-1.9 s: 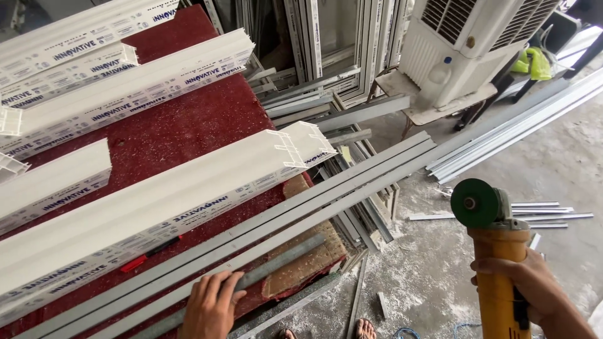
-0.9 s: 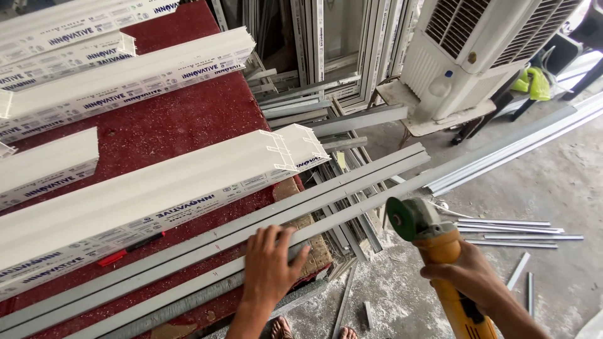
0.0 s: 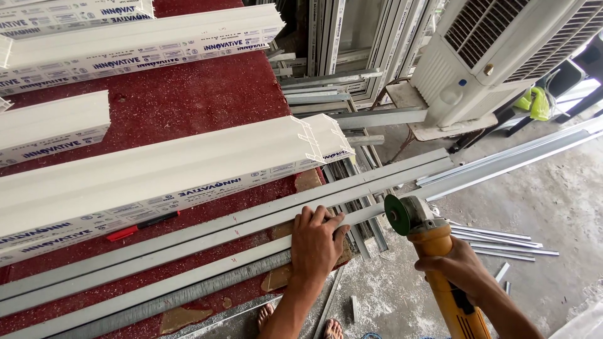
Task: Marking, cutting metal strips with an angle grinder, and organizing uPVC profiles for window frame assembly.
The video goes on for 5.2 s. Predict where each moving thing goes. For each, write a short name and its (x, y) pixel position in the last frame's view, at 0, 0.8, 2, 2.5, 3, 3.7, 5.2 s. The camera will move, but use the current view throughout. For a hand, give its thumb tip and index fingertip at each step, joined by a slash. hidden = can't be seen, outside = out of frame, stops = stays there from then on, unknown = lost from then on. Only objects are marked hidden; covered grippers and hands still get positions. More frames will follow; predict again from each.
yellow angle grinder with green disc: (435, 256) (434, 254) (434, 258) (433, 258) (431, 258) (432, 256) (425, 242)
right hand: (417, 267)/(425, 257) (417, 264)/(425, 252) (415, 263)/(422, 253) (415, 263)/(422, 254) (414, 263)/(421, 251) (412, 263)/(418, 253) (410, 247)/(416, 239)

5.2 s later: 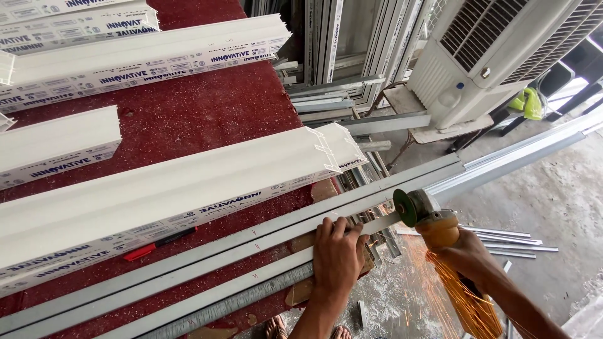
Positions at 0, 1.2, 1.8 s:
yellow angle grinder with green disc: (445, 248) outside outside
grey metal channel strip: (240, 283) (211, 295) (230, 287)
left hand: (367, 237)/(359, 226) (358, 236)/(351, 230) (382, 225)/(396, 220)
right hand: (430, 253)/(434, 245) outside outside

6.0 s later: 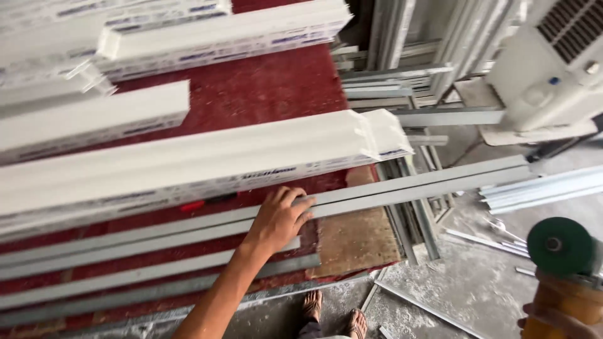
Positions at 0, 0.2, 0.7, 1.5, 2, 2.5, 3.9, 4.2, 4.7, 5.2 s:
yellow angle grinder with green disc: (565, 282) (569, 303) (576, 315) (513, 276) (494, 272) (494, 269) (497, 272) (497, 272) (494, 273) (497, 269)
grey metal channel strip: (198, 235) (228, 233) (245, 231) (263, 240) (261, 240) (257, 241) stops
left hand: (310, 217)/(310, 201) (337, 226)/(332, 208) (344, 228)/(324, 207) (353, 235)/(348, 218) (356, 235)/(350, 218) (354, 235)/(348, 218) stops
right hand: (575, 312)/(578, 292) (545, 332)/(558, 313) (543, 338)/(559, 320) (485, 281)/(500, 272) (467, 280)/(480, 270) (469, 278)/(481, 269) (471, 277)/(483, 267) (471, 275)/(482, 265) (468, 277)/(478, 267) (473, 275)/(485, 266)

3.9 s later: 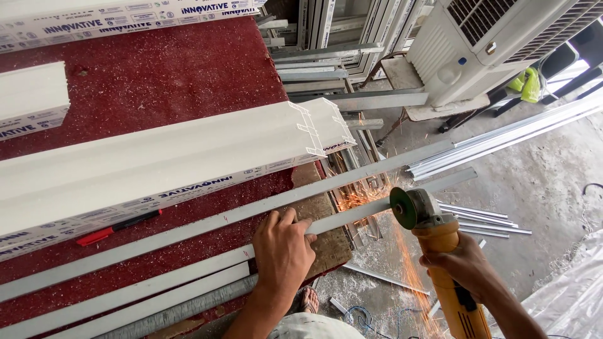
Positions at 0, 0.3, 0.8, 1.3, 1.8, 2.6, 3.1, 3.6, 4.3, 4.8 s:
yellow angle grinder with green disc: (442, 252) (442, 252) (440, 254) (441, 249) (439, 245) (439, 242) (467, 241) (447, 247) (440, 245) (440, 247)
grey metal channel strip: (203, 266) (201, 267) (201, 269) (195, 271) (193, 273) (192, 277) (221, 274) (233, 271) (225, 274) (223, 275)
left hand: (312, 237)/(307, 222) (311, 235)/(306, 221) (308, 236)/(305, 222) (310, 236)/(306, 222) (309, 237)/(306, 226) (309, 235)/(307, 225) (351, 225)/(342, 213) (343, 216)/(344, 209) stops
right hand: (421, 260)/(429, 248) (421, 259)/(428, 246) (419, 261)/(426, 249) (422, 257)/(430, 246) (420, 256)/(428, 241) (420, 254)/(429, 239) (446, 259)/(454, 245) (429, 263)/(438, 250) (421, 261)/(430, 250) (422, 262)/(430, 244)

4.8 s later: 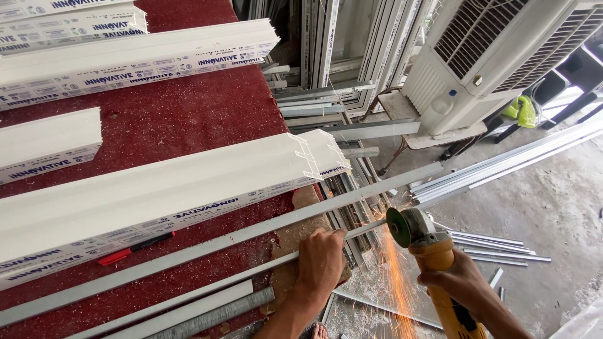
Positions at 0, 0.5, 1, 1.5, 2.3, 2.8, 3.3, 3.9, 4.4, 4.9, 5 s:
yellow angle grinder with green disc: (436, 264) (436, 263) (433, 266) (489, 296) (500, 310) (488, 293) (452, 276) (421, 257) stops
grey metal channel strip: (226, 281) (222, 283) (222, 283) (232, 270) (192, 285) stops
grey metal channel strip: (226, 240) (226, 240) (226, 240) (226, 240) (226, 240) (225, 245) (230, 257) (215, 266) stops
left hand: (338, 237)/(342, 229) (338, 235)/(340, 234) (335, 237)/(339, 232) (338, 230)/(335, 224) (231, 249)/(234, 251) (299, 226)/(296, 216) (316, 227)/(308, 223) (334, 225)/(321, 217) stops
right hand: (419, 279)/(427, 262) (418, 277)/(424, 265) (415, 284)/(425, 272) (467, 311)/(475, 300) (478, 332)/(483, 320) (464, 311)/(476, 295) (431, 293)/(443, 276) (402, 267)/(410, 256) stops

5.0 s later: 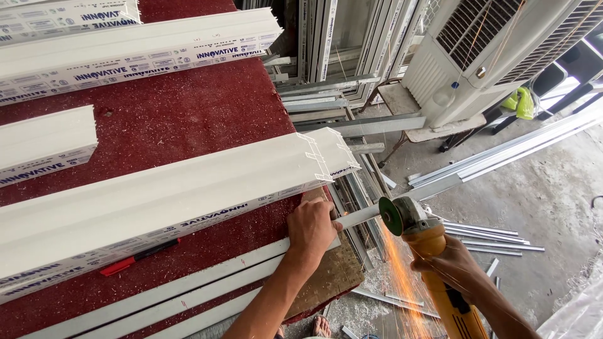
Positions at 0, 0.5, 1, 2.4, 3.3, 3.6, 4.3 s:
right hand: (413, 266)/(420, 254) (415, 266)/(420, 253) (413, 265)/(420, 254) (417, 267)/(422, 254) (412, 266)/(419, 254) (409, 261)/(416, 247) (406, 252)/(413, 239)

